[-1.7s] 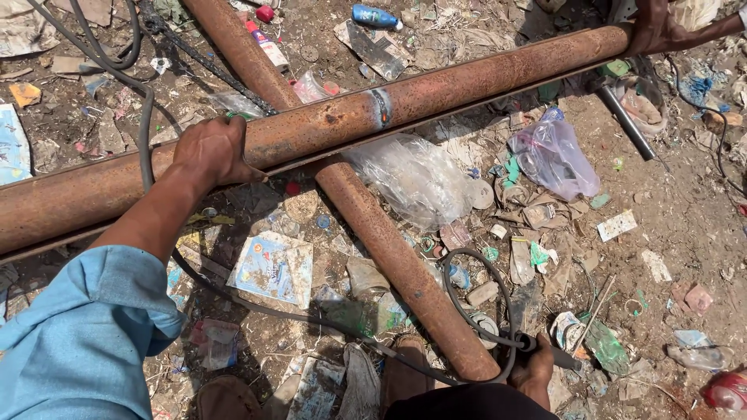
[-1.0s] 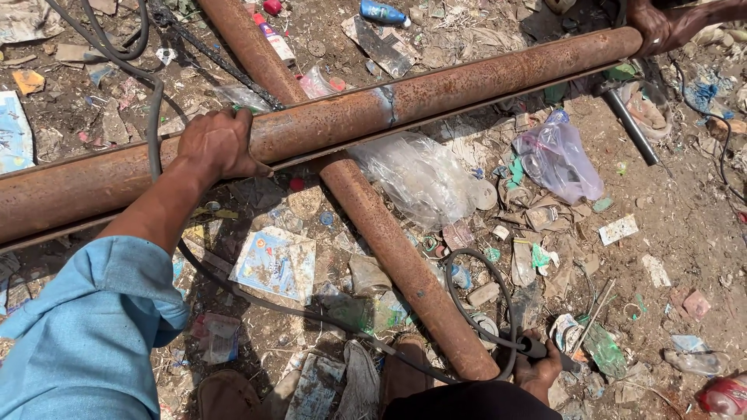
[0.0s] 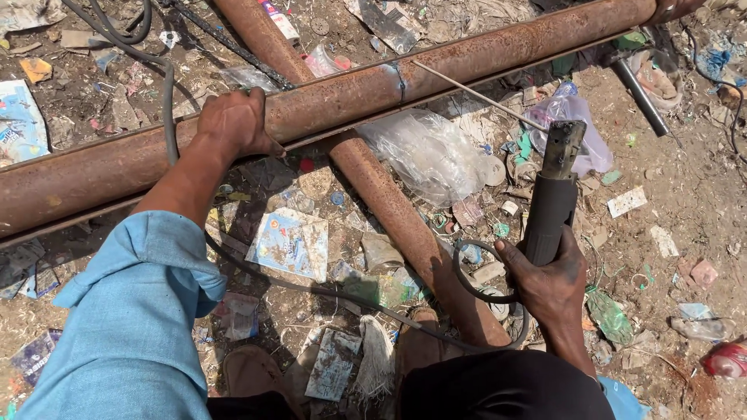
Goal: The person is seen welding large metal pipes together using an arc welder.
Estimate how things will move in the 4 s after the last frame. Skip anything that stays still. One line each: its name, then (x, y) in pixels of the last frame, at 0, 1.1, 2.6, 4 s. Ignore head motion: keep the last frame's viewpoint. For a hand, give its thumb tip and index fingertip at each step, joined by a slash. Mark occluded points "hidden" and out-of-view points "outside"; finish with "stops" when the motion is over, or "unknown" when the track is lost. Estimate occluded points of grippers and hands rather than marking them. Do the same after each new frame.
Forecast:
black welding electrode holder with rod: (552, 208) (543, 181) (539, 192) (539, 192)
left hand: (284, 158)/(251, 107) (289, 164)/(256, 104) (308, 140)/(264, 83) (303, 141)/(262, 85)
right hand: (499, 245)/(525, 238) (508, 232)/(548, 210) (503, 239)/(539, 224) (502, 239)/(539, 221)

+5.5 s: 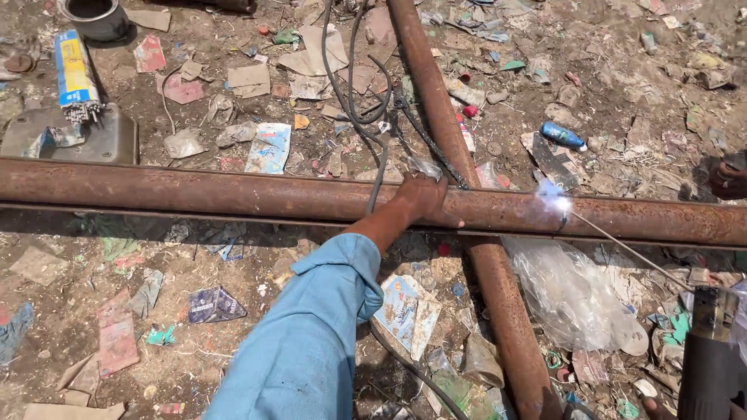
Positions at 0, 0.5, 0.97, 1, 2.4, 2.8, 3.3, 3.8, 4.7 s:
black welding electrode holder with rod: hidden hidden (723, 379) (723, 379) (729, 403) stops
left hand: (460, 228)/(439, 179) (455, 233)/(441, 179) (443, 235)/(440, 181) (443, 236)/(440, 184) (452, 247)/(447, 198) stops

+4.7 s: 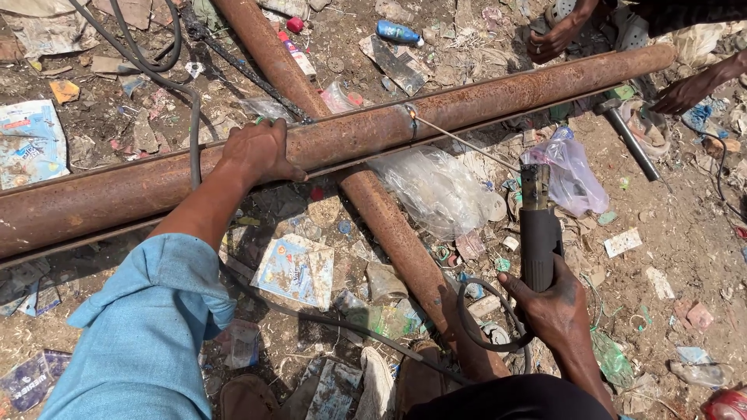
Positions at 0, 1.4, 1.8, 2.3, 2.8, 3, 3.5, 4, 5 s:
black welding electrode holder with rod: (537, 233) (535, 234) (536, 235) (558, 291) (549, 286) (547, 283) (547, 274) (519, 226) (516, 224)
long rusty pipe with welded seams: (303, 147) (303, 147) (303, 147) (275, 152) (276, 148) (275, 148) (277, 149) (279, 150) (283, 153)
left hand: (301, 182)/(278, 128) (301, 181)/(278, 129) (302, 181)/(278, 126) (272, 191)/(246, 135) (272, 187)/(242, 133) (272, 186)/(241, 131) (274, 186)/(244, 134) (275, 187)/(244, 135) (277, 189)/(247, 139)
right hand: (504, 278)/(533, 262) (503, 277)/(534, 263) (504, 279)/(535, 266) (511, 316)/(523, 305) (506, 315)/(521, 301) (502, 313)/(516, 299) (506, 305)/(529, 294) (489, 271)/(524, 246) (495, 265)/(533, 240)

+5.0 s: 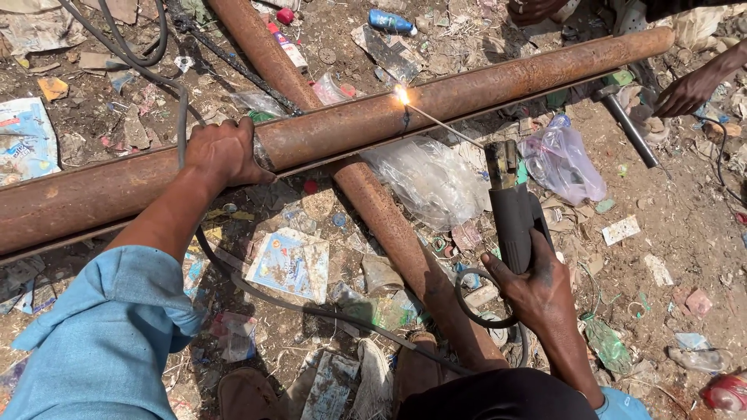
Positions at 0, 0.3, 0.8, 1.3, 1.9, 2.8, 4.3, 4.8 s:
black welding electrode holder with rod: (511, 215) (520, 213) (511, 210) (462, 236) (507, 219) (505, 220) (512, 221) (505, 222)
left hand: (272, 182)/(241, 131) (273, 182)/(243, 129) (272, 183)/(242, 129) (270, 184)/(252, 124) stops
right hand: (490, 256)/(529, 231) (491, 255)/(526, 233) (483, 253)/(521, 231) (473, 269)/(502, 232) (479, 261)/(519, 236) stops

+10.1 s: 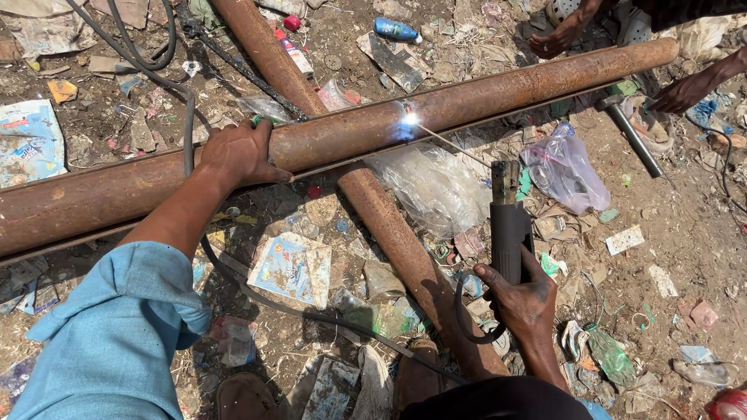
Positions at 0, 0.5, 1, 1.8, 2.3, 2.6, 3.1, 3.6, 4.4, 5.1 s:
black welding electrode holder with rod: (505, 231) (505, 231) (527, 255) (527, 253) (522, 254) (517, 256) (528, 219) (511, 212) (508, 187) (524, 154)
left hand: (288, 184)/(266, 127) (289, 186)/(264, 128) (288, 181)/(265, 123) (287, 176)/(264, 121) (289, 175)/(264, 123) (292, 174)/(262, 125) (294, 178)/(264, 128) (296, 175)/(262, 130) (306, 178)/(271, 126) (309, 177)/(274, 122)
right hand: (479, 270)/(517, 246) (480, 270)/(517, 247) (503, 286)/(500, 282) (501, 281)/(500, 280) (494, 283)/(497, 282) (489, 286)/(494, 283) (494, 272)/(524, 244) (488, 259)/(527, 226) (488, 235)/(538, 188) (511, 205)/(554, 152)

